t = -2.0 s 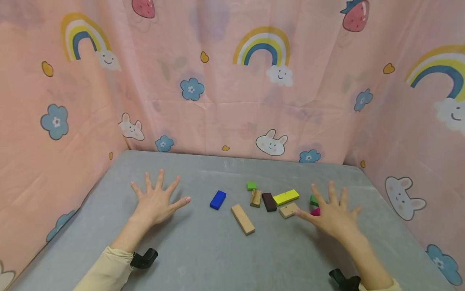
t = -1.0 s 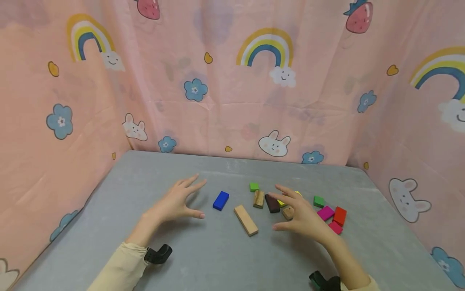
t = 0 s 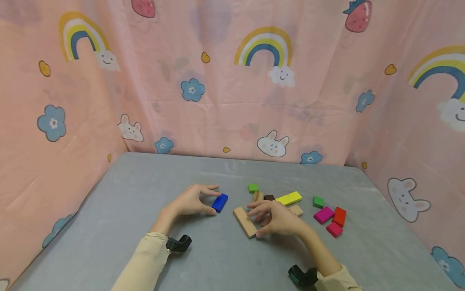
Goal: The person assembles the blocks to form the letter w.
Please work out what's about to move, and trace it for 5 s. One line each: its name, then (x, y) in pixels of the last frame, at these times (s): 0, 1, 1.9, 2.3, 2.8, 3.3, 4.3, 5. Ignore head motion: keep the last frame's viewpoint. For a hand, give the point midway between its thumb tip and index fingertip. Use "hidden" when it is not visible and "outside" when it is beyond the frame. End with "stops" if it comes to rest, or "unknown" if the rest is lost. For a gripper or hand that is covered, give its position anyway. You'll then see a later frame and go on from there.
blue block: (219, 202) (208, 196) (208, 199) stops
long pale wooden block: (245, 222) (245, 222) (245, 222) (243, 223) (243, 224) (243, 224) (225, 217) (214, 221)
left hand: (226, 204) (216, 199) stops
right hand: (257, 224) (256, 227) (254, 228) (253, 230) (253, 230) (252, 230) (234, 221) (221, 223)

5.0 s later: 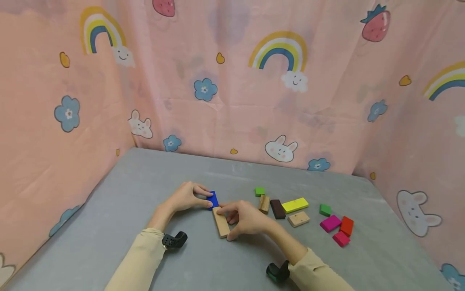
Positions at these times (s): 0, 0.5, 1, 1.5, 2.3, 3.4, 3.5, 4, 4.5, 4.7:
right hand: (228, 224) (228, 222) (227, 222) (227, 222) (228, 222) (240, 211) (246, 206) (272, 192) stops

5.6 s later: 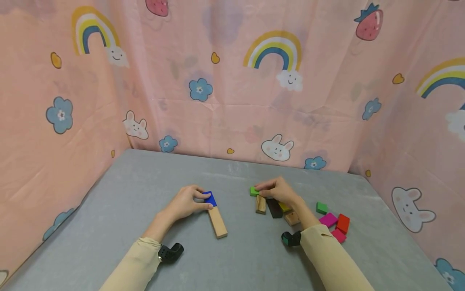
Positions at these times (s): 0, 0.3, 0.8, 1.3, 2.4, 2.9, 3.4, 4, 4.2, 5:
light green square block: (254, 191) (253, 191) (251, 190) (251, 190) (245, 210) (233, 238) stops
right hand: (264, 190) (262, 190) (261, 191) (260, 190) (255, 212) (244, 238) (242, 242) stops

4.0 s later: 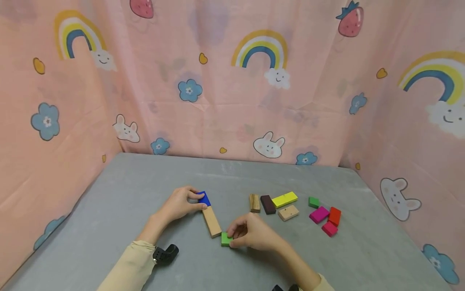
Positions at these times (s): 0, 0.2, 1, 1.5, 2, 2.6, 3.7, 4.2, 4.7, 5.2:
right hand: (236, 241) (236, 241) (236, 240) (235, 240) (253, 214) (268, 202) (263, 205) stops

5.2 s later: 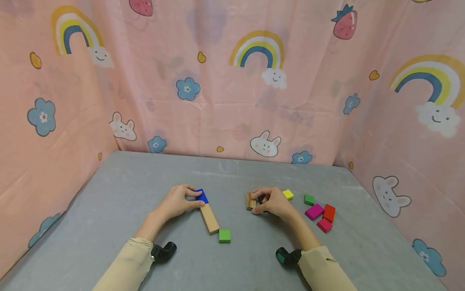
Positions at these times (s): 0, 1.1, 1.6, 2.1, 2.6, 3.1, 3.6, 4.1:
striped wood-grain block: (251, 202) (248, 203) (248, 204) (237, 214) (235, 222) stops
right hand: (258, 204) (256, 205) (256, 206) (244, 217) (242, 226) stops

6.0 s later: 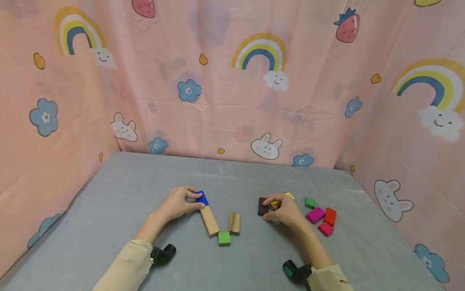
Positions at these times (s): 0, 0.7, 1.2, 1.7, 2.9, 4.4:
dark brown block: (262, 206) (262, 207) (261, 207) (248, 198) (236, 205) (237, 205)
right hand: (270, 210) (269, 210) (268, 210) (255, 203) (244, 207) (275, 188)

